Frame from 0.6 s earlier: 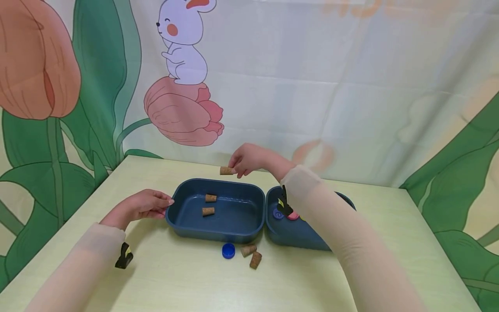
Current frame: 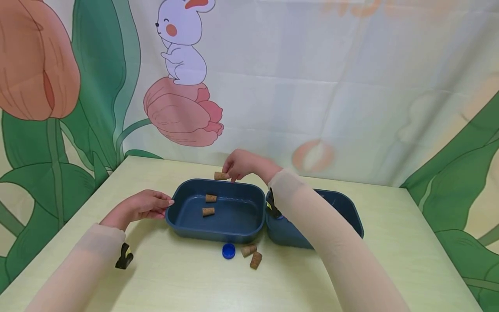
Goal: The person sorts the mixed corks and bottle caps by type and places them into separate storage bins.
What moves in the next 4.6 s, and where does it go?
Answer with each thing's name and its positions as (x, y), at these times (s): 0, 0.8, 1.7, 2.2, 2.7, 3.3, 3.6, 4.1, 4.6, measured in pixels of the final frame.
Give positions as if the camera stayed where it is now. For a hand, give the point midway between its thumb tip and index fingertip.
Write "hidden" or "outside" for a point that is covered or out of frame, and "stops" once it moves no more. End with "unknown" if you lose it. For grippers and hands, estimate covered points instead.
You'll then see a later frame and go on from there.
brown cork: (221, 176) (216, 189) (216, 200) (219, 204) (220, 206) stops
right hand: (222, 173) (218, 184) (219, 194) (222, 199) (223, 201) (222, 201) (223, 201) (223, 191) (227, 185)

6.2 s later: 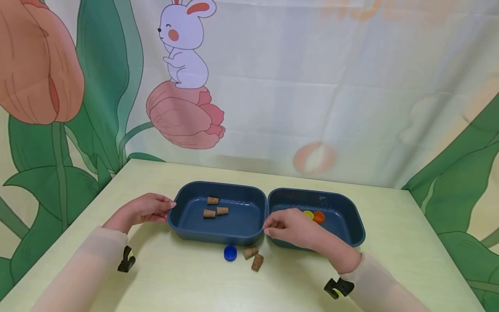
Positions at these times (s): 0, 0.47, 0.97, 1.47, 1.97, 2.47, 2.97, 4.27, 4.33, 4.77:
brown cork: (257, 263) (257, 263) (257, 263) (257, 263) (257, 262) (254, 261) (258, 255) (264, 245) (264, 244) (262, 231)
right hand: (258, 224) (259, 239) (256, 245) (254, 247) (253, 248) (251, 247) (254, 244) (261, 236) (261, 236) (260, 223)

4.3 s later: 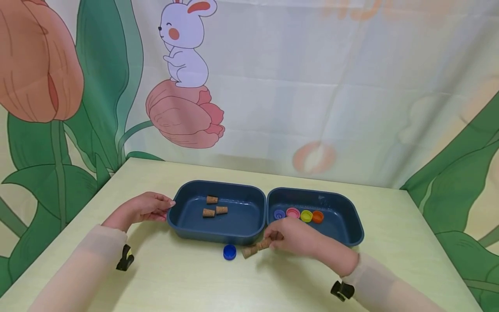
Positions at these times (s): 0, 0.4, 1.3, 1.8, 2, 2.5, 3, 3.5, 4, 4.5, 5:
brown cork: (264, 244) (262, 230) (255, 199) (246, 183) (240, 176) (227, 173) (222, 179) (217, 185) (216, 192) (221, 196) (224, 198)
right hand: (261, 235) (259, 223) (252, 196) (244, 181) (240, 175) (227, 171) (223, 177) (217, 182) (217, 188) (223, 189) (227, 192)

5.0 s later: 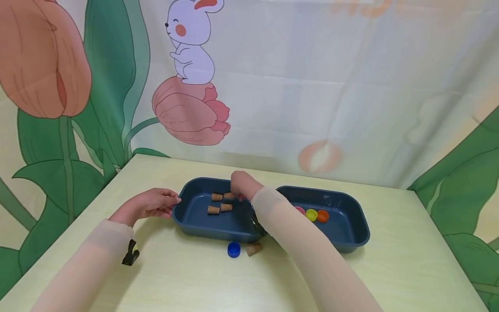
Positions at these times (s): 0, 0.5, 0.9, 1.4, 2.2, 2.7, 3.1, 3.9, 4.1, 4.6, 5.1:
right hand: (232, 190) (230, 191) (230, 194) (229, 195) (234, 185) (244, 168) (254, 172) (266, 212) (266, 224) (261, 241) (254, 240)

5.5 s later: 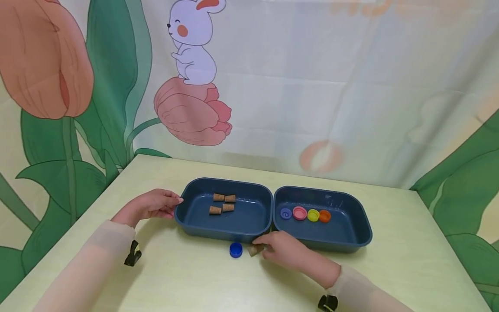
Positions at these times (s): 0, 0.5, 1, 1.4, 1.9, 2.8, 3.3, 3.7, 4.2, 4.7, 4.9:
pale tan cork: (256, 250) (255, 250) (255, 251) (256, 253) (260, 251) (252, 207) (238, 191) (233, 177) (226, 171) (224, 172) (222, 174)
right hand: (253, 238) (255, 241) (256, 241) (255, 242) (257, 243) (252, 203) (239, 188) (235, 175) (228, 171) (226, 171) (223, 172)

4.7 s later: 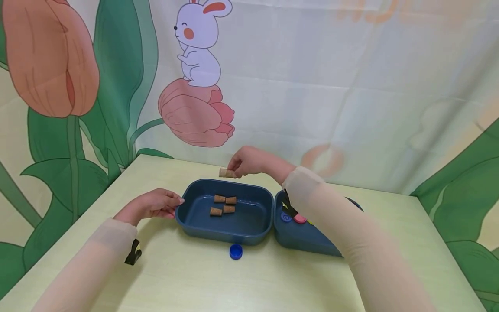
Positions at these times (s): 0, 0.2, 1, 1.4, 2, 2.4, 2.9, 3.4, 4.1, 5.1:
pale tan cork: (226, 173) (224, 175) (219, 185) (216, 193) (217, 198) (216, 199) (216, 201) (216, 203) stops
right hand: (228, 172) (225, 173) (220, 182) (218, 188) (218, 192) (218, 193) (217, 194) (217, 195) (217, 196) (226, 178)

